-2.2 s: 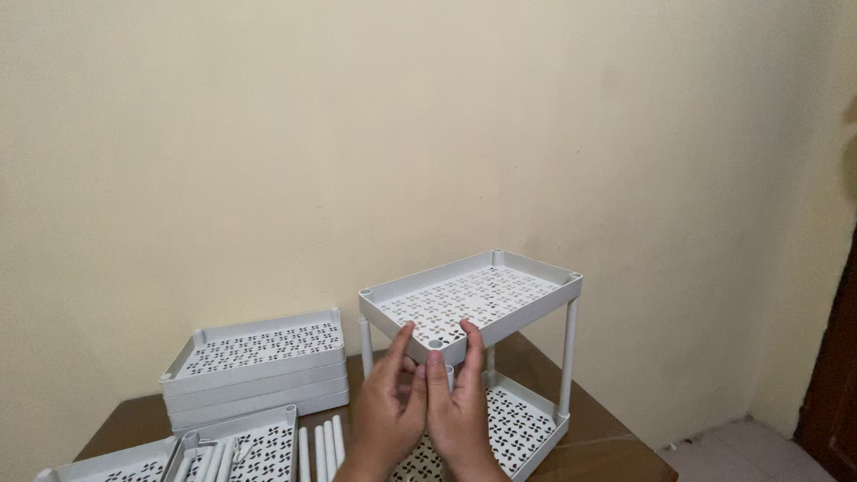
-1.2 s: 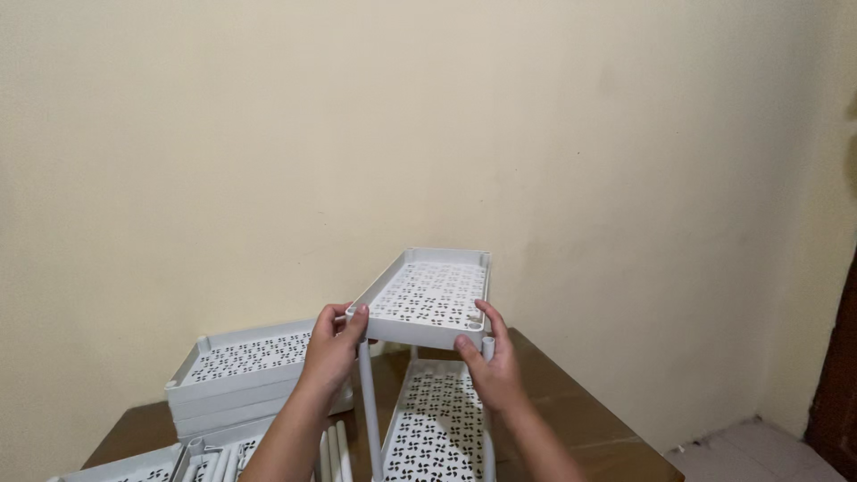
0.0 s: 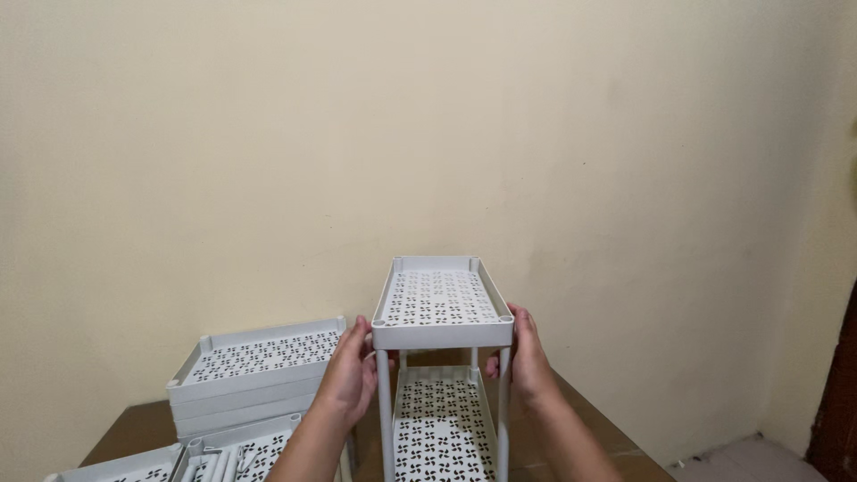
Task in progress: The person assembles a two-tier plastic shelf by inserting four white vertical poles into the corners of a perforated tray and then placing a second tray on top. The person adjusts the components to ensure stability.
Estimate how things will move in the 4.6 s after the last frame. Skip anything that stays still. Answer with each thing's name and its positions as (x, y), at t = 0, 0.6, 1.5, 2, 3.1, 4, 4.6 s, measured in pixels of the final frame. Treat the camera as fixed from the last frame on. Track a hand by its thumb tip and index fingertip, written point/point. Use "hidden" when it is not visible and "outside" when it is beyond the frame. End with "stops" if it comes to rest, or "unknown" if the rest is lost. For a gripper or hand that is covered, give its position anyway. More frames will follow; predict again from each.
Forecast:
left hand: (357, 316)/(380, 324) (384, 310)/(401, 337) (385, 315)/(398, 341) (375, 312)/(395, 330) (377, 317)/(395, 337) (378, 312)/(405, 347) (379, 315)/(403, 347)
right hand: (527, 310)/(499, 306) (505, 296)/(488, 312) (498, 298)/(481, 329) (495, 297)/(486, 329) (494, 295)/(481, 324) (499, 293)/(486, 323) (501, 294)/(487, 322)

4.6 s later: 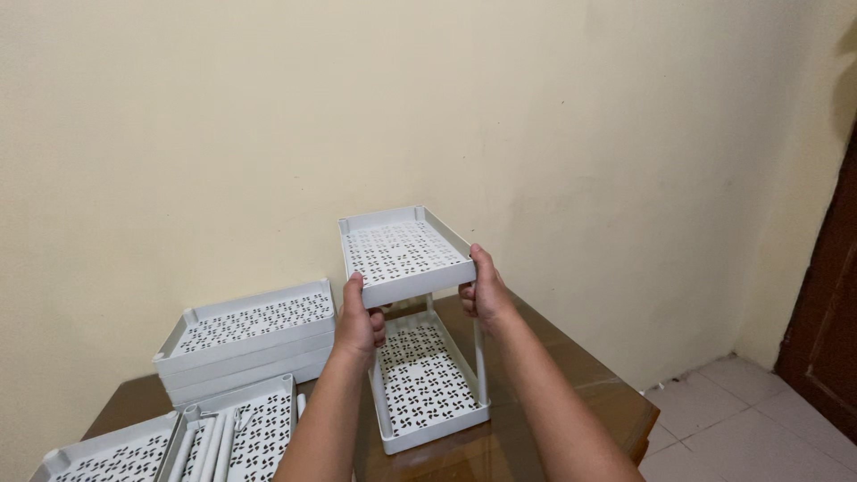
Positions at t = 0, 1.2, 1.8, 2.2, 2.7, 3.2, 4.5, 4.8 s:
left hand: (354, 273)/(382, 304) (352, 274)/(380, 298) (314, 268)/(340, 304) (400, 289)/(398, 266) (439, 307)/(420, 271) (439, 309)/(424, 272) (445, 261)/(445, 268) (450, 282)/(438, 262)
right hand: (478, 243)/(466, 274) (476, 246)/(460, 280) (420, 270)/(403, 306) (415, 271)/(397, 313) (413, 273)/(391, 295) (419, 272)/(398, 298) (432, 269)/(406, 310) (414, 280)/(396, 297)

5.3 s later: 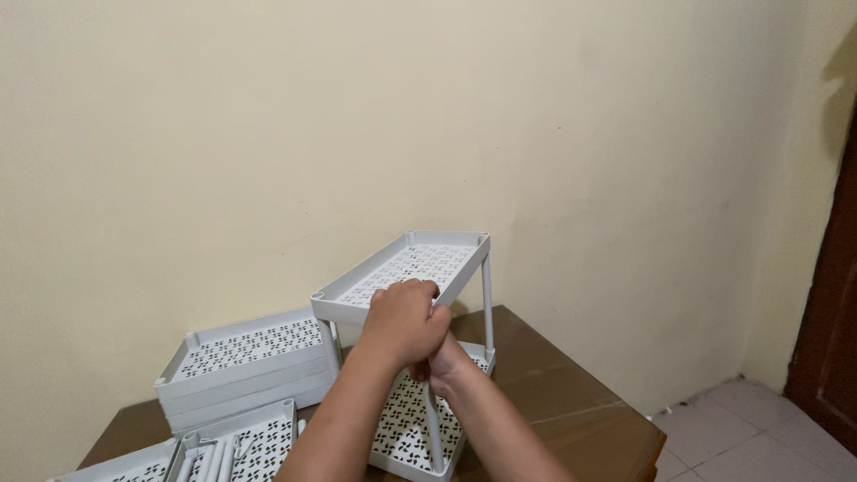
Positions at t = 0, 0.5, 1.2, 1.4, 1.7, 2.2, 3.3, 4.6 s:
left hand: (440, 308)/(431, 307) (441, 309)/(430, 305) (376, 270)/(369, 262) (342, 269)/(339, 270) (348, 298)/(356, 301) (366, 283)/(365, 307) (370, 309)/(359, 312) (369, 300)/(355, 312)
right hand: (410, 304)/(393, 328) (412, 304)/(392, 322) (426, 299)/(405, 336) (434, 300)/(408, 339) (454, 296)/(436, 336) (467, 287)/(453, 330) (476, 285)/(445, 321) (477, 294)/(456, 325)

